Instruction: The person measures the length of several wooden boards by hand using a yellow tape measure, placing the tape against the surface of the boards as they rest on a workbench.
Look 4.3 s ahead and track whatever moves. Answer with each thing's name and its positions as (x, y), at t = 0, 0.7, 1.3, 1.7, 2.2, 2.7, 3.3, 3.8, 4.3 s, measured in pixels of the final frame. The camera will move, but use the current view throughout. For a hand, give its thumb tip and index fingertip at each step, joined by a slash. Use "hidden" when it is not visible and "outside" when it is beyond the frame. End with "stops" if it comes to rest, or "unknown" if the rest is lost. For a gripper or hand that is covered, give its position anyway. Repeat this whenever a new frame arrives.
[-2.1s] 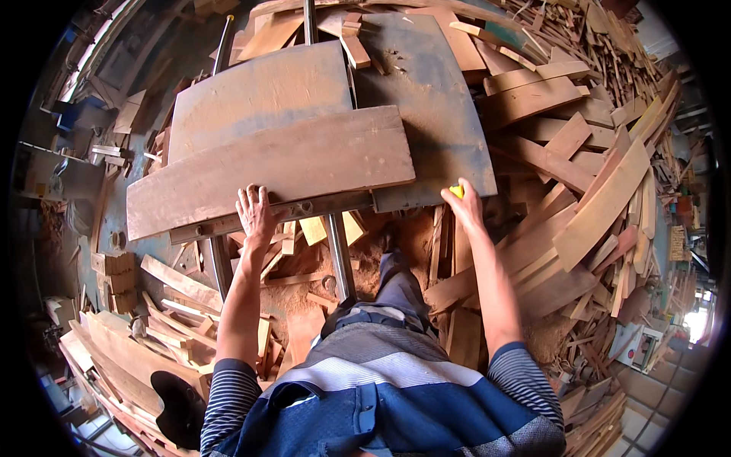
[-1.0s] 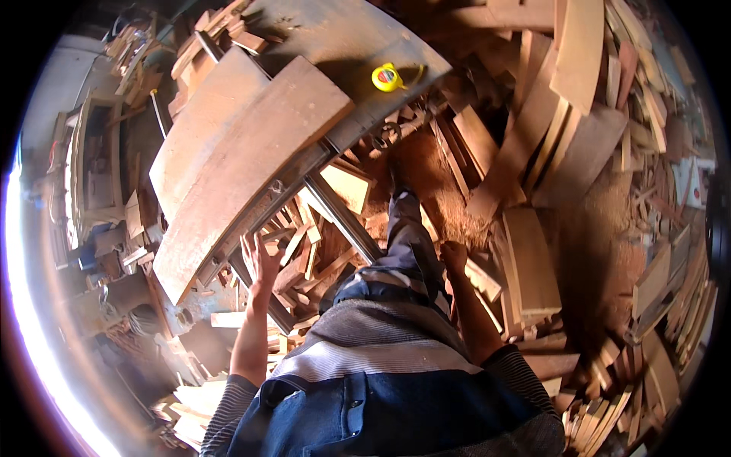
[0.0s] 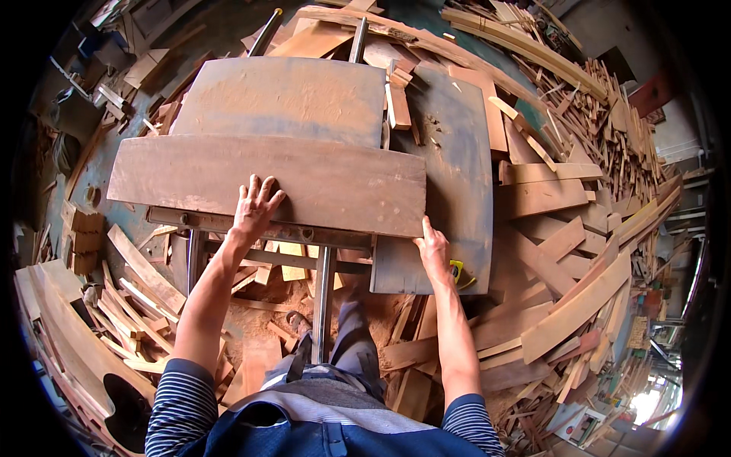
wide reddish-brown board: (265, 181) (261, 167) (265, 154) (269, 145) (272, 139) (275, 129) (281, 115) (278, 117) (257, 160)
short reddish-brown wood block: hidden hidden hidden hidden hidden hidden hidden (403, 134) (403, 177)
sliding metal saw table: (283, 105) (283, 95) (285, 85) (289, 79) (291, 76) (293, 69) (296, 59) (295, 60) (288, 92)
left hand: (272, 220)/(280, 191) (274, 211)/(282, 178) (278, 199)/(286, 165) (278, 189)/(287, 156) (279, 180)/(289, 147) (282, 171)/(291, 137) (283, 155)/(293, 121) (281, 157)/(291, 125) (276, 204)/(283, 172)
right hand: (416, 240)/(425, 216) (417, 227)/(427, 202) (419, 214)/(427, 190) (419, 206)/(427, 181) (420, 197)/(427, 174) (420, 186)/(427, 163) (420, 169)/(425, 148) (416, 172)/(424, 152) (415, 222)/(425, 199)

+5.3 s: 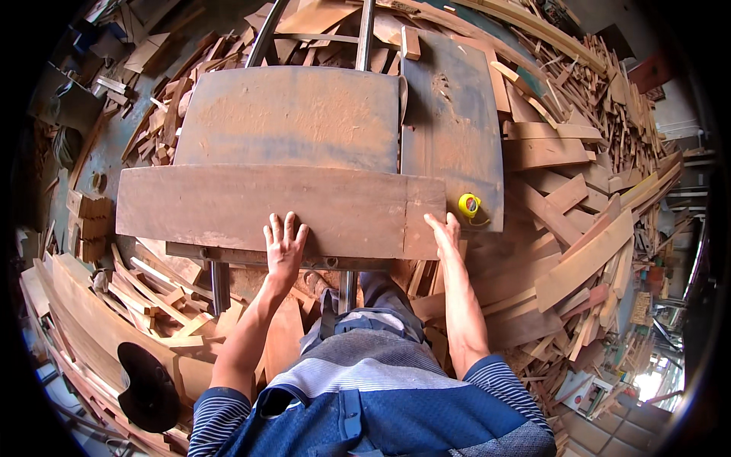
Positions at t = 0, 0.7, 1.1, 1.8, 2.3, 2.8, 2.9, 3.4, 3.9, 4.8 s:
wide reddish-brown board: (263, 208) (248, 204) (248, 204) (248, 204) (258, 193) (249, 199) (245, 201) (243, 194) (232, 207) (112, 306)
short reddish-brown wood block: (425, 217) (441, 236) (393, 242) (152, 103) hidden hidden hidden hidden hidden hidden
left hand: (296, 243)/(302, 225) (345, 256)/(331, 225) (372, 289)/(359, 248) (133, 140)/(152, 125) (273, 256)/(266, 253) (266, 256)/(257, 251) (248, 247)/(248, 244) (219, 207)/(239, 196) (222, 217)/(227, 214) (101, 338)/(106, 327)
right hand: (427, 214)/(449, 211) (468, 247)/(442, 227) (422, 246)/(398, 227) (398, 263)/(397, 253) (406, 216)/(410, 213) (407, 208)/(403, 211) (411, 207)/(406, 207) (422, 208)/(414, 196) (429, 217)/(425, 211) (180, 246)/(180, 245)

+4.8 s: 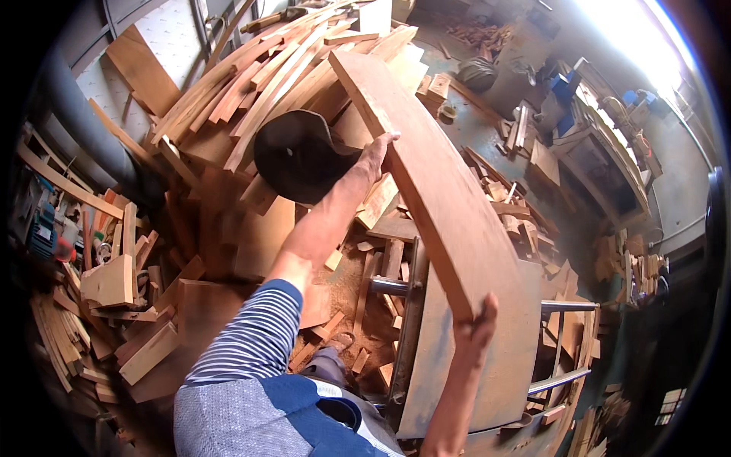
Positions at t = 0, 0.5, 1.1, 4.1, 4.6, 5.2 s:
wide reddish-brown board: (434, 177) (415, 163) (355, 106) hidden hidden hidden
dark cap: (302, 158) (320, 160) (237, 345) hidden hidden hidden
left hand: (412, 146)/(413, 154) (298, 124)/(303, 111) (221, 309)/(223, 292) (541, 394)/(555, 390) (388, 383)/(407, 375) (397, 392)/(407, 387)
right hand: (491, 310)/(485, 301) (459, 282)/(446, 277) (325, 207)/(322, 209) unknown

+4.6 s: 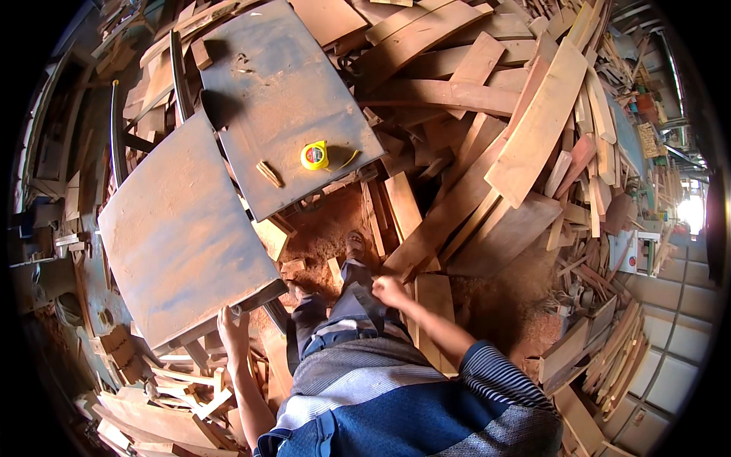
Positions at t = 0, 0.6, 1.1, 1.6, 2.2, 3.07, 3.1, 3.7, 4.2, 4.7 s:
sliding metal saw table: (183, 234) (183, 238) (186, 237) (186, 231) (232, 115) stops
long pale yellow plank: (540, 123) (540, 123) (540, 123) (540, 123) (540, 123) (542, 119) (543, 123) (535, 165) stops
left hand: (245, 318)/(228, 306) (249, 297)/(239, 289) (249, 293)/(242, 290) (249, 274)/(243, 260) (361, 200)/(362, 196) (379, 180)/(380, 174) (386, 180)/(388, 173) (484, 196)/(478, 182) (452, 208)/(448, 203) (444, 206)/(439, 201)
right hand: (373, 286)/(373, 286) (397, 316)/(398, 317) (392, 333)/(394, 329) (414, 291)/(418, 292) (446, 229)/(445, 234) (491, 208)/(483, 198) (489, 212)/(482, 202) (444, 288)/(437, 285) (446, 302)/(430, 295) (439, 295)/(429, 293)

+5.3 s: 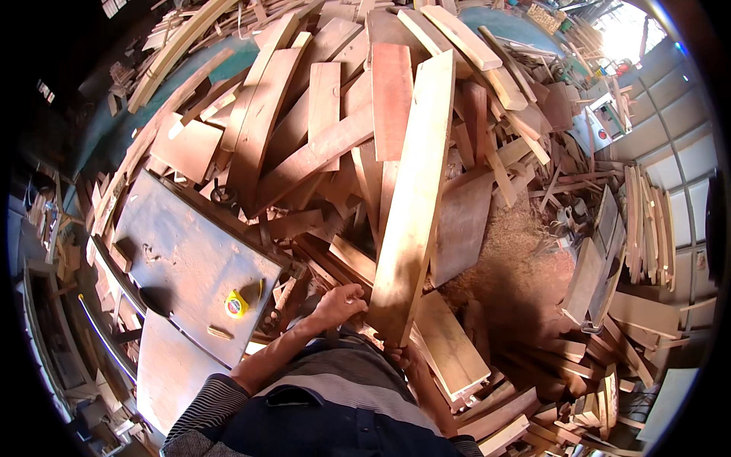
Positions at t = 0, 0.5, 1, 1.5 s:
left hand: (365, 305)/(361, 294) (377, 254)/(369, 257) (370, 221)/(372, 225) (389, 187)/(392, 187)
right hand: (393, 333)/(378, 336) (406, 333)/(393, 333) (389, 341)/(391, 338) (396, 348)/(401, 340)

